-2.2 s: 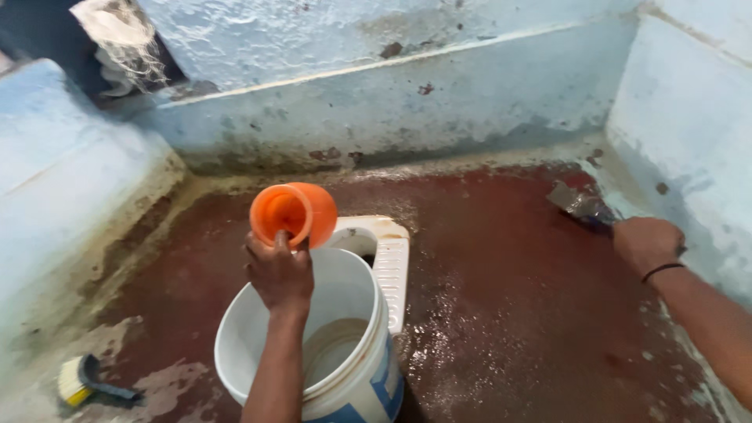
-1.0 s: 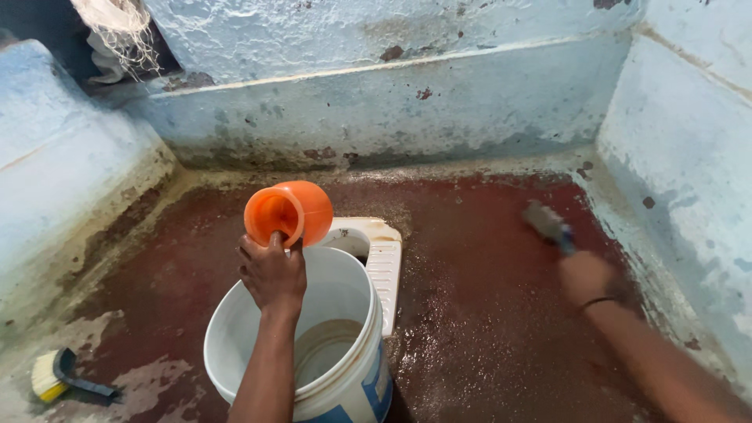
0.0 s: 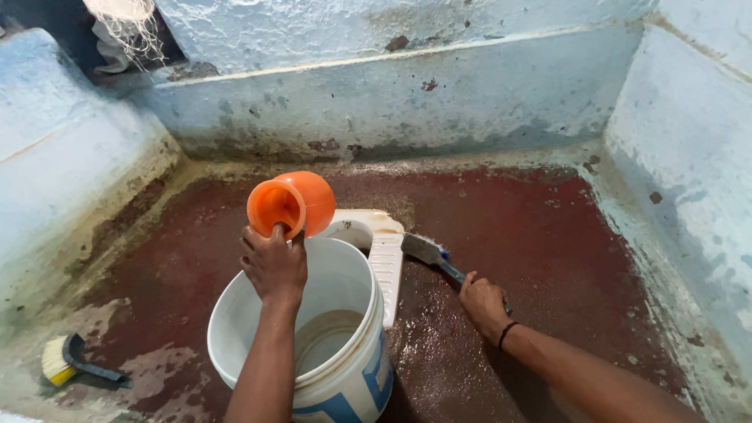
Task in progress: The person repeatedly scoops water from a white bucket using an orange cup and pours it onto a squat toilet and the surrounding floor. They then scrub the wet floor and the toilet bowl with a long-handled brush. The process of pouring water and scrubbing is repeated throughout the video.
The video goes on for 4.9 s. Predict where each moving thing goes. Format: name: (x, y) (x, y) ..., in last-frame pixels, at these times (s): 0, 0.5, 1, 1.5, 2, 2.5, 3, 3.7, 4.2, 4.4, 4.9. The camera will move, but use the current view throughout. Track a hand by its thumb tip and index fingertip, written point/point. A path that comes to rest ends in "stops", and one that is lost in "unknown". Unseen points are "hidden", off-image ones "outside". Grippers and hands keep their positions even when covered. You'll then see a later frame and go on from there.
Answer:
orange plastic cup: (293, 206) (293, 207) (292, 207) (293, 209) (294, 203) (297, 206) (292, 202) (295, 206) (290, 223) (329, 316) (329, 352)
long-handled brush with blue and white bristles: (441, 261) (439, 262) (439, 259) (455, 247) (430, 303) (414, 267) (442, 276) (439, 279) (429, 278) (430, 269) (429, 280)
left hand: (301, 230)/(281, 230) (301, 231)/(282, 235) (301, 231)/(283, 234) (301, 230)/(283, 233) (302, 229)/(281, 229) (305, 232)/(285, 234) (302, 233)/(283, 234) (302, 233)/(281, 233) (303, 198)/(258, 212) (356, 284)/(323, 266) (363, 345)/(342, 338)
right hand: (483, 292)/(472, 271) (482, 293)/(471, 273) (480, 292)/(475, 274) (488, 272)/(492, 277) (492, 338)/(478, 316) (452, 294)/(456, 294) (489, 304)/(496, 299) (480, 300)/(489, 314) (473, 303)/(474, 293) stops

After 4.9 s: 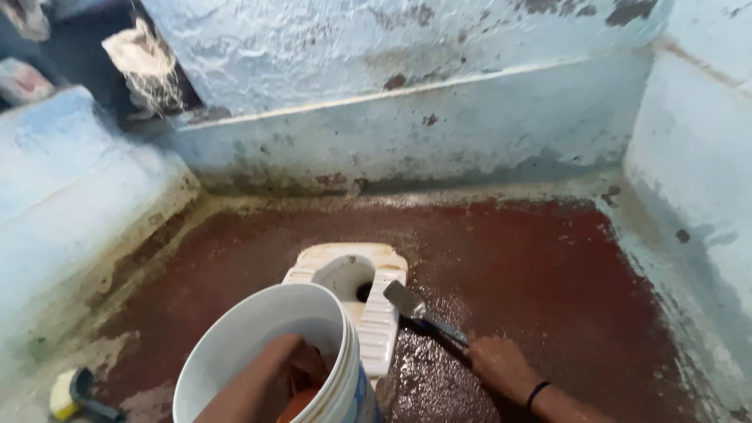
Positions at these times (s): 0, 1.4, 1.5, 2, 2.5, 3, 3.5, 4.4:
orange plastic cup: (301, 399) (300, 263) (342, 249) (454, 289) (472, 272) (301, 227) (287, 237) (366, 260)
long-handled brush with blue and white bristles: (423, 320) (436, 307) (437, 305) (482, 333) (516, 313) (520, 271) (425, 317) (414, 302)
left hand: (337, 394)/(319, 383) (305, 242)/(282, 234) (324, 221)/(319, 213) (421, 265)/(424, 272) (485, 269)/(464, 248) (313, 229)/(288, 225) (294, 249)/(278, 245) (325, 224)/(343, 243)
right hand: (472, 349)/(473, 339) (480, 334)/(488, 343) (479, 338)/(491, 344) (489, 335)/(497, 339) (527, 318)/(538, 326) (548, 299)/(559, 305) (481, 345)/(491, 339) (412, 305)/(427, 315)

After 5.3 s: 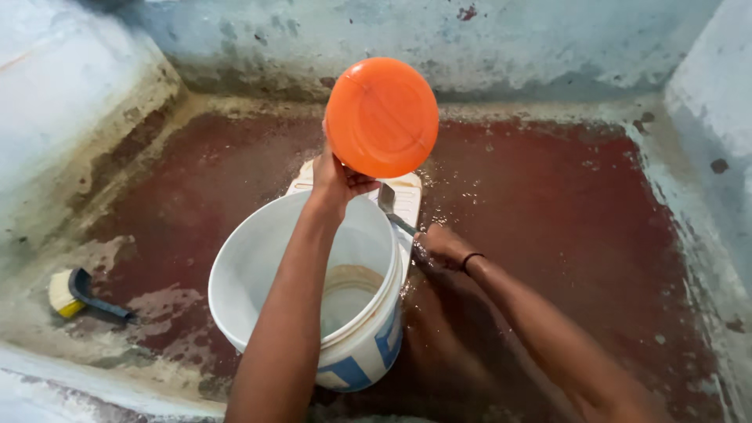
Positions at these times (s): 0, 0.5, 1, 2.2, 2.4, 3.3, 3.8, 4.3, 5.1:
orange plastic cup: (381, 119) (371, 126) (330, 115) (335, 124) (334, 125) (340, 145) stops
long-handled brush with blue and white bristles: (396, 216) (462, 195) (484, 201) (470, 217) (566, 175) (587, 189) (453, 303) (448, 241) (422, 243)
left hand: (326, 127)/(361, 157) (312, 119)/(344, 137) (321, 119)/(302, 146) (328, 137)/(319, 134) (327, 139)/(316, 134) (333, 147)/(322, 147) (331, 144)/(320, 135) (338, 149)/(325, 142) (342, 148)/(329, 142)
right hand: (416, 235)/(433, 253) (487, 211)/(489, 219) (502, 251)/(507, 233) (517, 254)/(515, 251) (588, 213)/(593, 218) (608, 227)/(616, 220) (526, 339)/(522, 310) (497, 294)/(493, 265) (467, 281)/(457, 255)

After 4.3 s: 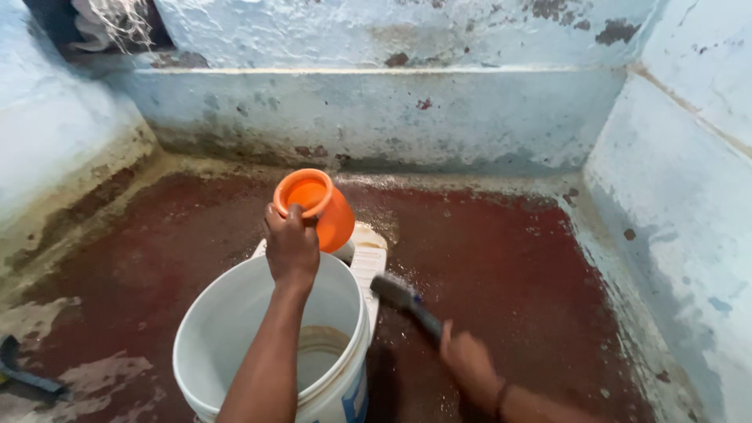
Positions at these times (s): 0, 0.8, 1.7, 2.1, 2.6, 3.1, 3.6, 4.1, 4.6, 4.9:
long-handled brush with blue and white bristles: (412, 305) (388, 308) (384, 348) (507, 251) (409, 330) (566, 260) (425, 350) (492, 275) (488, 280) (512, 262)
right hand: (461, 358)/(455, 329) (432, 346)/(421, 319) (439, 389)/(417, 353) (546, 284)/(554, 276) (474, 393)/(454, 352) (607, 310)/(614, 301) (503, 361)/(504, 354) (538, 312)/(540, 310) (549, 314)/(560, 323) (562, 306)/(556, 304)

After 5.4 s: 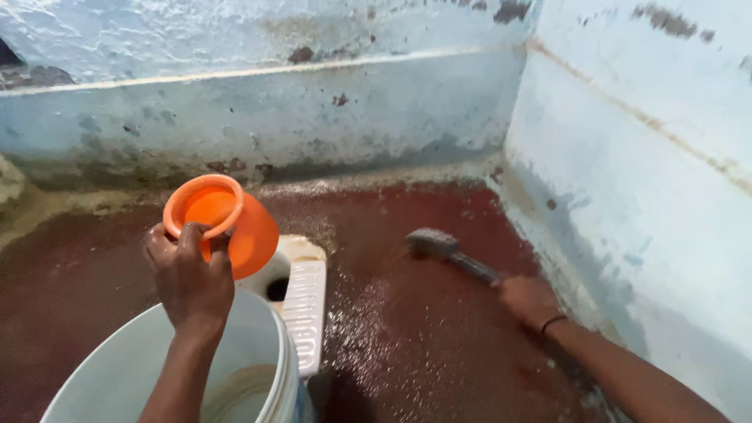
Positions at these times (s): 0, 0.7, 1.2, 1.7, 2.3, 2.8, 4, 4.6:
orange plastic cup: (224, 226) (227, 221) (230, 225) (237, 222) (235, 228) (240, 224) (226, 226) (233, 225)
long-handled brush with blue and white bristles: (454, 255) (400, 310) (406, 280) (483, 247) (350, 350) (513, 229) (366, 320) (522, 217)
right hand: (501, 291)/(498, 292) (475, 328)/(467, 319) (456, 322)/(456, 317) (533, 285)/(533, 286) (422, 375)/(416, 361) (529, 274)/(533, 278) (433, 353)/(427, 327) (531, 257)/(541, 250)

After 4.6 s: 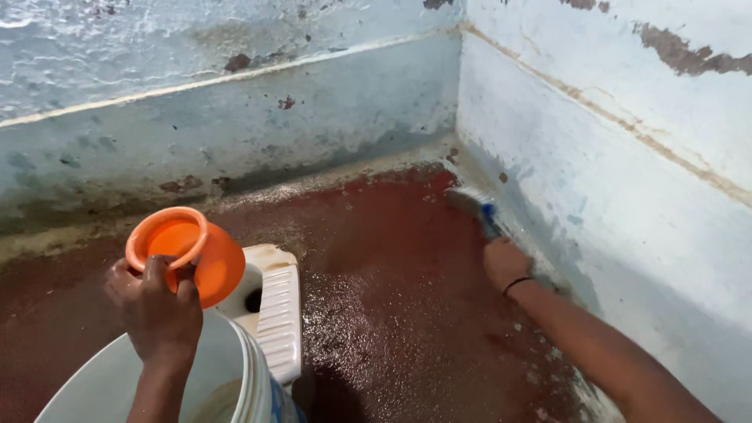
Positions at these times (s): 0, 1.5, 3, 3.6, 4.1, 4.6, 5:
orange plastic cup: (189, 256) (203, 258) (201, 264) (192, 269) (190, 272) (186, 270) (181, 271)
long-handled brush with blue and white bristles: (483, 214) (488, 225) (378, 264) (380, 264) (381, 282) (434, 236) (358, 277)
left hand: (185, 269)/(168, 266) (198, 277)/(182, 273) (204, 276)/(184, 268) (193, 280)/(175, 275) (188, 280)/(170, 274) (185, 278)/(166, 273) (181, 282)/(162, 281)
right hand: (495, 252)/(504, 243) (509, 274)/(512, 261) (425, 307)/(424, 306) (428, 289)/(428, 282) (450, 283)/(454, 280) (462, 269)/(468, 269) (421, 296)/(422, 296)

